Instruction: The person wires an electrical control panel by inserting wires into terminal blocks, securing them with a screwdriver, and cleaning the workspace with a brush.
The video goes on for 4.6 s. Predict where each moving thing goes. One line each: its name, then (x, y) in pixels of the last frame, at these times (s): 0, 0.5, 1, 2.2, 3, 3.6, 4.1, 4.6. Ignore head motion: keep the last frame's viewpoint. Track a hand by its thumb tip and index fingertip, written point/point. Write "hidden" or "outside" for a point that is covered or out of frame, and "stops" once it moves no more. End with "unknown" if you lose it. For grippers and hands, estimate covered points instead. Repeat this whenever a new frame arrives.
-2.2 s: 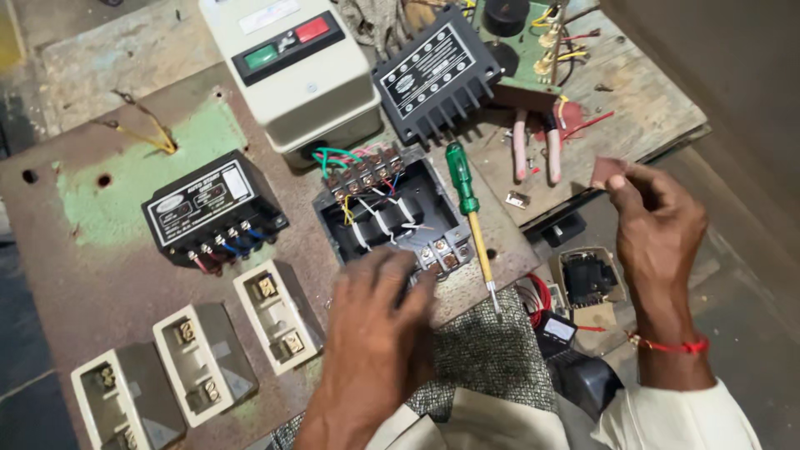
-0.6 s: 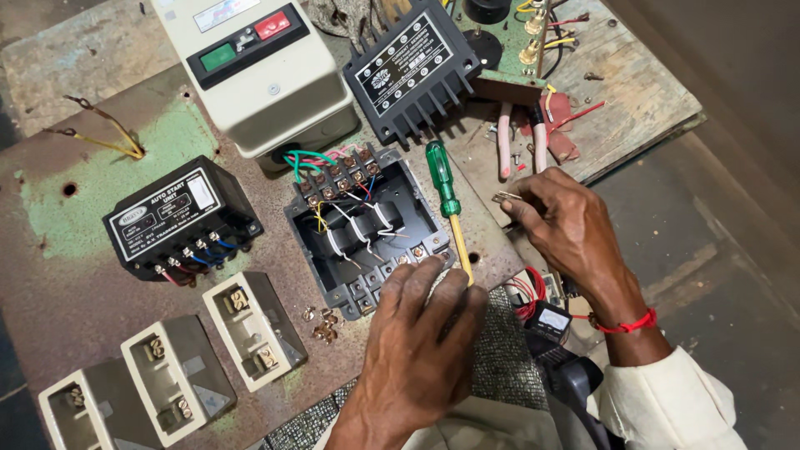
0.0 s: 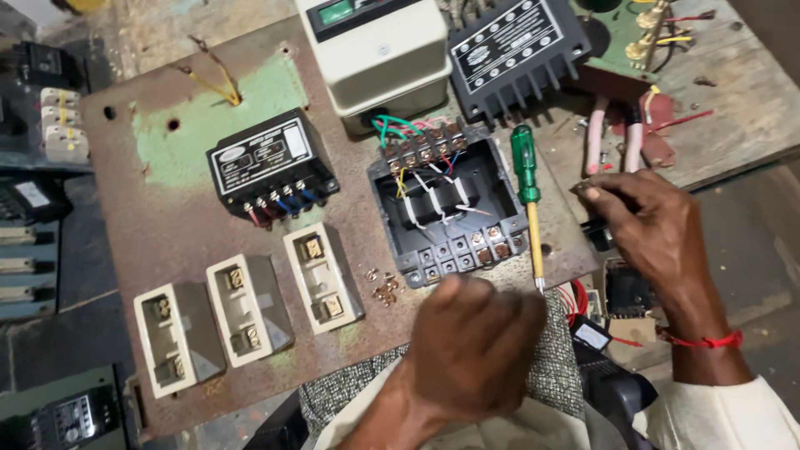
small metal terminal plate: (582, 188) (616, 170) (559, 215) (475, 248) (431, 123) (440, 116) (415, 145) hidden
left hand: (520, 334)/(531, 305) (383, 270)/(382, 250) (368, 295)/(383, 264) (471, 246)/(481, 244) (442, 130)/(453, 122) (444, 124)/(457, 120) (419, 147)/(430, 137) (392, 155)/(401, 142)
right hand: (593, 194)/(592, 182) (619, 188)/(618, 183) (576, 232)/(569, 222) (505, 260)/(488, 262) outside outside outside outside

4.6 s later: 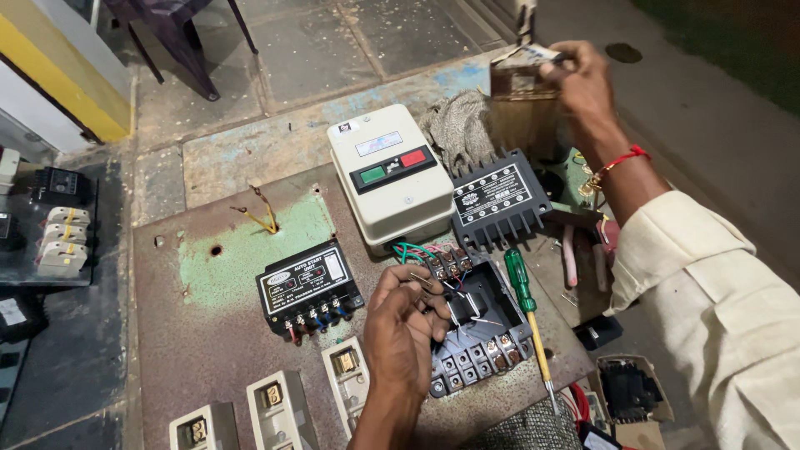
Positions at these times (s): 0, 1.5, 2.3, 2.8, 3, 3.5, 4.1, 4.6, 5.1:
wide paint brush: (522, 77) outside outside outside outside (559, 434) outside outside outside
left hand: (413, 286)/(420, 275) (419, 409)/(424, 381) (406, 387)/(419, 357) (423, 402)/(422, 374) (417, 395)/(423, 374) (436, 403)/(425, 379) (437, 408)/(429, 378) (420, 404)/(427, 373) (405, 400)/(422, 351)
right hand: (543, 66)/(550, 51) (563, 434)/(570, 377) (569, 427)/(582, 390) outside/(601, 429) (554, 420)/(574, 384) (569, 416)/(575, 410) (637, 437)/(645, 415) (566, 423)/(565, 377) outside/(585, 408)

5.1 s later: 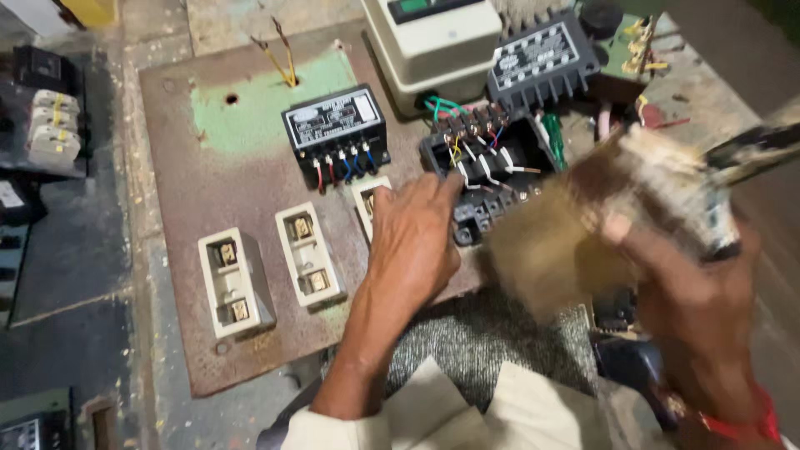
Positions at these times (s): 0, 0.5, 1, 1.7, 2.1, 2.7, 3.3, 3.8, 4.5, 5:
wide paint brush: (644, 194) (566, 186) (641, 211) (662, 178) (679, 179) (617, 226) (679, 171) (603, 244) (591, 238) (642, 168)
left hand: (435, 229)/(455, 182) (436, 233)/(446, 172) (438, 239)/(456, 204) (442, 225)/(458, 198) (450, 228)/(458, 206) (453, 227)/(455, 212) (454, 230)/(461, 208) (455, 226)/(461, 208) (443, 232)/(454, 210) (446, 224)/(456, 204)
right hand: (617, 249)/(611, 215) (572, 224)/(556, 194) (618, 248)/(615, 220) (636, 241)/(624, 204) (641, 230)/(636, 206) (619, 246)/(619, 225) (659, 221)/(655, 195) (608, 260)/(613, 253) (577, 263)/(567, 214) (613, 204)/(639, 183)

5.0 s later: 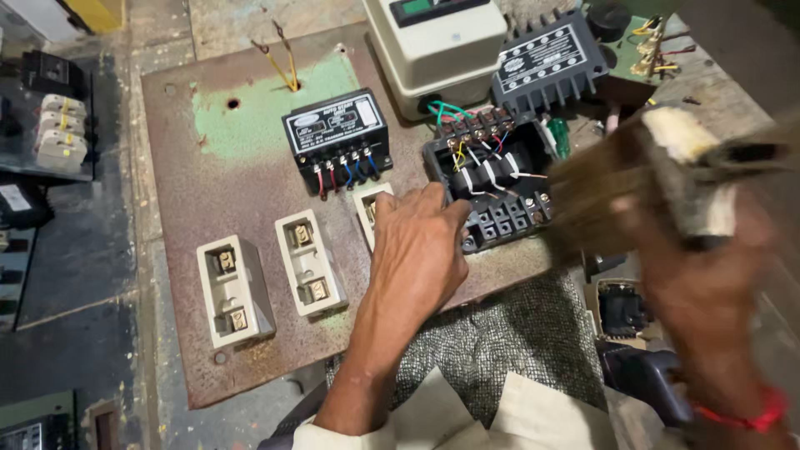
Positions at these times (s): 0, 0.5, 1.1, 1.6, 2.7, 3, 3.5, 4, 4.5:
wide paint brush: (656, 175) (694, 163) outside (700, 128) (684, 126) stops
small metal terminal plate: hidden hidden hidden hidden (528, 265) (536, 261) (509, 264) (515, 262) (507, 268)
left hand: (453, 229)/(464, 209) (469, 234)/(471, 208) (544, 229)/(542, 211) (632, 237)/(627, 240) (470, 241)/(544, 209) (506, 250)/(529, 239) (495, 250)/(500, 258) (505, 268)/(512, 276) (487, 264)/(490, 252)
right hand: (626, 211)/(653, 191) (625, 214)/(629, 195) outside (729, 114)/(710, 129) (540, 284)/(545, 260) (557, 269)/(553, 255) (537, 286)/(525, 263) (536, 264)/(518, 262) (527, 270)/(519, 261)

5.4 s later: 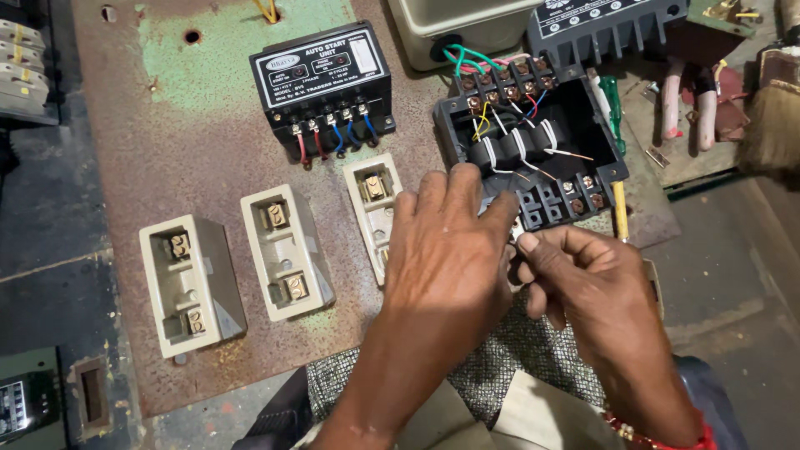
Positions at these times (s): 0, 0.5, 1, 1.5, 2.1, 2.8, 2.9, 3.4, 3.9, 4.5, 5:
left hand: (497, 255)/(503, 206) (520, 267)/(495, 198) (509, 255)/(496, 203) (494, 245)/(502, 178) (452, 257)/(472, 242) (527, 286)/(512, 263) (506, 289)/(511, 257) (506, 296)/(511, 262) (496, 281)/(492, 259) (509, 246)/(499, 188) (507, 244)/(511, 190)
right hand: (532, 241)/(523, 254) (529, 245)/(517, 249) (531, 247)/(519, 254) (532, 239)/(522, 249) (525, 244)/(515, 251) (525, 243)/(512, 245) (524, 244)/(510, 250) (525, 248)/(519, 248) (522, 246)/(533, 195) (531, 236)/(541, 200) (531, 241)/(544, 202)

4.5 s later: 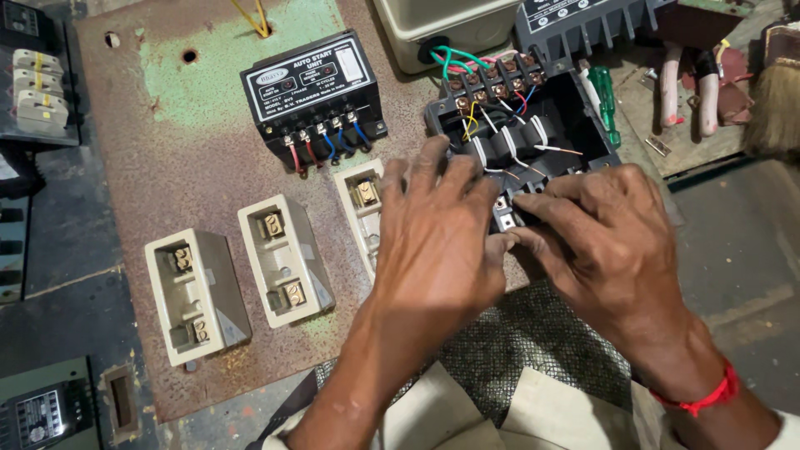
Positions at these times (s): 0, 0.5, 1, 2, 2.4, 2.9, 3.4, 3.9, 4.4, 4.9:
small metal terminal plate: (506, 221) (504, 220) (467, 269) hidden hidden hidden hidden hidden hidden hidden
small terminal screw with washer: hidden hidden (440, 236) (433, 237) (434, 240) (443, 251) (459, 253) (467, 256) (479, 258) (503, 252)
left hand: (498, 243)/(486, 186) (495, 242)/(497, 187) (394, 235)/(410, 196) (411, 257)/(415, 215) (410, 259)/(414, 219) (406, 260)/(409, 220) (450, 268)/(443, 241) (453, 266)/(456, 244) (459, 266)/(463, 243) (491, 262)/(493, 246)
right hand: (521, 232)/(527, 196) (520, 237)/(530, 197) (523, 272)/(520, 242) (451, 255)/(453, 228) (447, 258)/(453, 235) (455, 255)/(458, 240) (478, 256)/(483, 237) (483, 267)/(482, 241) (492, 267)/(493, 240) (528, 257)/(506, 242)

